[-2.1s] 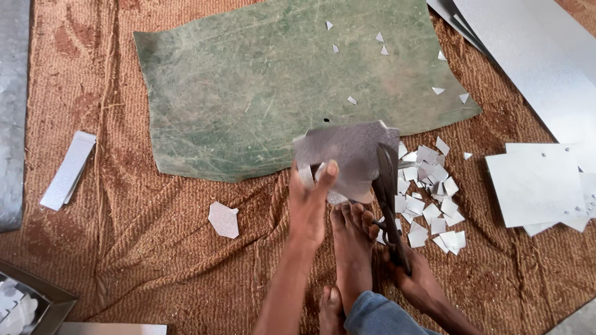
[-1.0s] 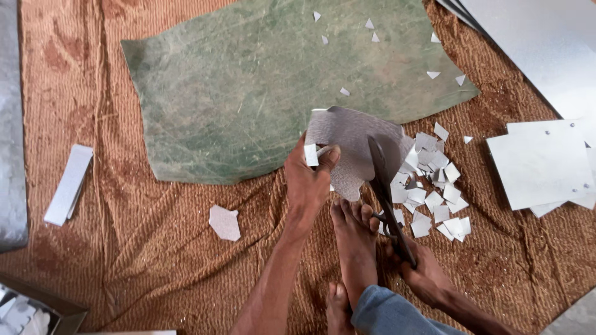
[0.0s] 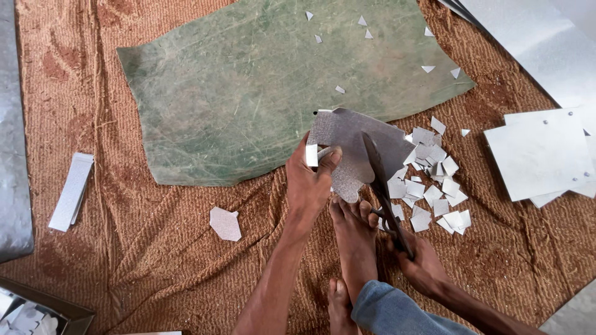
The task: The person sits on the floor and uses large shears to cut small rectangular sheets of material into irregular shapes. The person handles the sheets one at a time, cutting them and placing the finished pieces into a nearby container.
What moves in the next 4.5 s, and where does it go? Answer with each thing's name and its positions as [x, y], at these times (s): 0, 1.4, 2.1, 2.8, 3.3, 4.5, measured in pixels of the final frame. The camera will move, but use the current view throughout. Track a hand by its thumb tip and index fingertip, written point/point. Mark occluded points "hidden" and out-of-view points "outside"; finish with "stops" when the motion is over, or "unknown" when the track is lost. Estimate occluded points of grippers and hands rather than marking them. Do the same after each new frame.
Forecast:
large dark metal shears: [386, 200] [394, 208] [405, 219] [393, 218] [394, 220] [381, 171]
metal sheet with lobed, notched outline: [356, 152] [366, 173] [378, 180] [379, 185] [378, 185] [366, 195]
left hand: [340, 155]/[328, 134] [368, 186]/[390, 122] [369, 174]/[360, 185] [369, 178]/[359, 199] [370, 177]/[365, 180] [356, 193]/[344, 191]
right hand: [395, 243]/[390, 252] [427, 276]/[407, 250] [408, 255]/[396, 241] [406, 253]/[390, 232] [407, 252]/[394, 222] [392, 241]/[392, 251]

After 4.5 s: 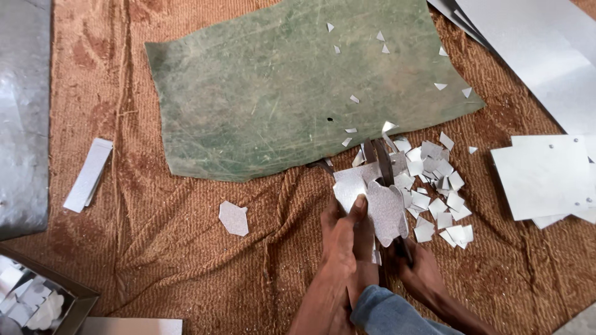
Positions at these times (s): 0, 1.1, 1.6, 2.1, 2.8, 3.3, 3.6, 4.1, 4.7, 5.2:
large dark metal shears: [388, 181] [395, 209] [397, 209] [396, 206] [396, 207] [398, 207] [394, 203] [393, 210] [390, 206] [391, 197]
metal sheet with lobed, notched outline: [372, 203] [345, 166] [353, 171] [357, 175] [360, 182] [361, 185] [363, 188] [297, 180] [242, 174] [186, 195]
left hand: [364, 199]/[351, 197] [353, 158]/[352, 116] [356, 167]/[354, 129] [359, 165]/[351, 132] [359, 179]/[362, 136] [354, 182]/[361, 139] [356, 184]/[361, 148] [308, 148]/[322, 114] [226, 174]/[222, 164] [200, 214]/[204, 215]
right hand: [394, 251]/[393, 261] [419, 286]/[409, 243] [420, 297]/[408, 250] [406, 259]/[396, 255] [401, 268]/[394, 249] [402, 268]/[394, 245] [402, 265]/[397, 246] [400, 264]/[404, 243] [395, 246]/[397, 240] [403, 247]/[409, 235]

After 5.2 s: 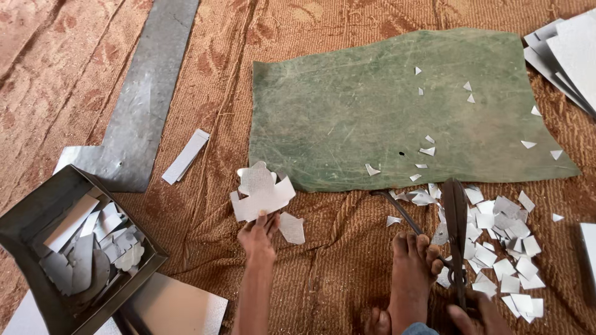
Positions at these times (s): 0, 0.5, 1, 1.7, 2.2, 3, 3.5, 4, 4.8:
large dark metal shears: [456, 244] [453, 243] [453, 243] [453, 243] [444, 255] [451, 257] [454, 259] [459, 258] [460, 254]
metal sheet with lobed, notched outline: [263, 193] [261, 206] stops
square metal sheet with corner holes: [590, 251] [590, 251] outside [459, 229] [391, 167] [404, 173] [405, 174] [406, 202] [410, 219]
left hand: [263, 212]/[265, 214] [279, 235]/[267, 237] [496, 325]/[483, 319] [454, 226]/[407, 160] [384, 183]/[335, 152] [394, 188]/[354, 150] [395, 191]/[351, 157] [405, 217]/[343, 205] [405, 240]/[352, 226]
right hand: [454, 303]/[463, 293] outside outside outside [449, 310]/[456, 298] [458, 334]/[457, 296] [459, 328]/[446, 304] [455, 321]/[449, 316] [448, 306]/[447, 291]

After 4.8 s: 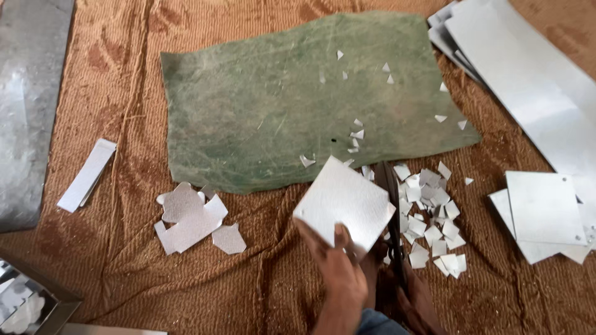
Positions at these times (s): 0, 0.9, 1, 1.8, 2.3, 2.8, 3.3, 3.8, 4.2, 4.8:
square metal sheet with corner holes: [343, 207] [341, 192] [341, 192] [350, 215] [345, 217] [361, 239] [285, 222] [291, 222] [288, 234] [339, 135]
left hand: [344, 227]/[293, 221] [328, 192]/[330, 139] [327, 192]/[329, 140] [341, 219]/[315, 163] [326, 219]/[317, 165] [347, 247]/[322, 199] [303, 247]/[280, 248] [302, 234]/[279, 183] [299, 218]/[290, 181] [316, 136]/[282, 108]
right hand: [390, 278]/[388, 264] [416, 319]/[399, 267] [406, 306]/[403, 269] [407, 299]/[396, 280] [412, 312]/[409, 271] [395, 286]/[394, 258] [390, 275]/[385, 270] [396, 283]/[391, 264] [413, 310]/[401, 266] [410, 307]/[400, 267]

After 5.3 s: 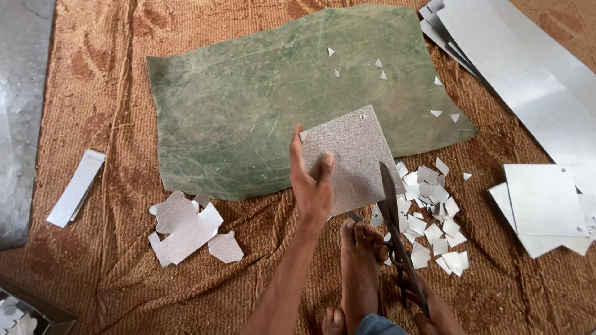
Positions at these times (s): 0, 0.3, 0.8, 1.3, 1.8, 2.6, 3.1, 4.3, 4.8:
square metal sheet with corner holes: [351, 160] [356, 159] [358, 158] [361, 163] [426, 165] [431, 172] [430, 171] [430, 157] [412, 167]
left hand: [328, 154]/[297, 124] [331, 157]/[301, 125] [334, 154]/[303, 123] [336, 158]/[304, 125] [417, 139]/[434, 109] [439, 144]/[478, 122] [449, 143]/[476, 120] [413, 113]/[416, 106] [387, 118]/[383, 120]
right hand: [424, 318]/[404, 264] [422, 318]/[405, 269] [407, 306]/[398, 266] [403, 297]/[393, 269] [407, 295]/[405, 263] [405, 296]/[396, 261] [399, 296]/[389, 263] [404, 287]/[394, 284] [414, 310]/[407, 267]

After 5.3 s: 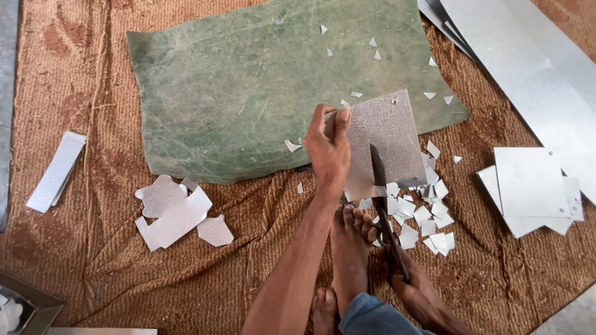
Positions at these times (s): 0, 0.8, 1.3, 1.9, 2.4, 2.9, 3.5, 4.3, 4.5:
large dark metal shears: [384, 214] [383, 210] [384, 220] [386, 217] [393, 224] [396, 238] [394, 237] [392, 213] [391, 212]
square metal sheet with corner holes: [383, 144] [378, 146] [351, 173] [376, 164] [353, 191] [358, 194] [356, 194] [353, 202] [346, 196]
left hand: [349, 108]/[346, 112] [376, 140]/[405, 69] [342, 179]/[291, 160] [364, 158]/[368, 101] [352, 200]/[296, 197] [358, 218]/[306, 222] [346, 209]/[298, 203] [342, 212]/[293, 195] [329, 199]/[288, 168]
right hand: [393, 275]/[383, 260] [395, 267]/[387, 265] [386, 262]/[385, 267] [399, 290]/[393, 254] [403, 289]/[392, 250] [398, 275]/[389, 264] [402, 289]/[393, 248] [398, 288]/[390, 249] [396, 279]/[386, 262]

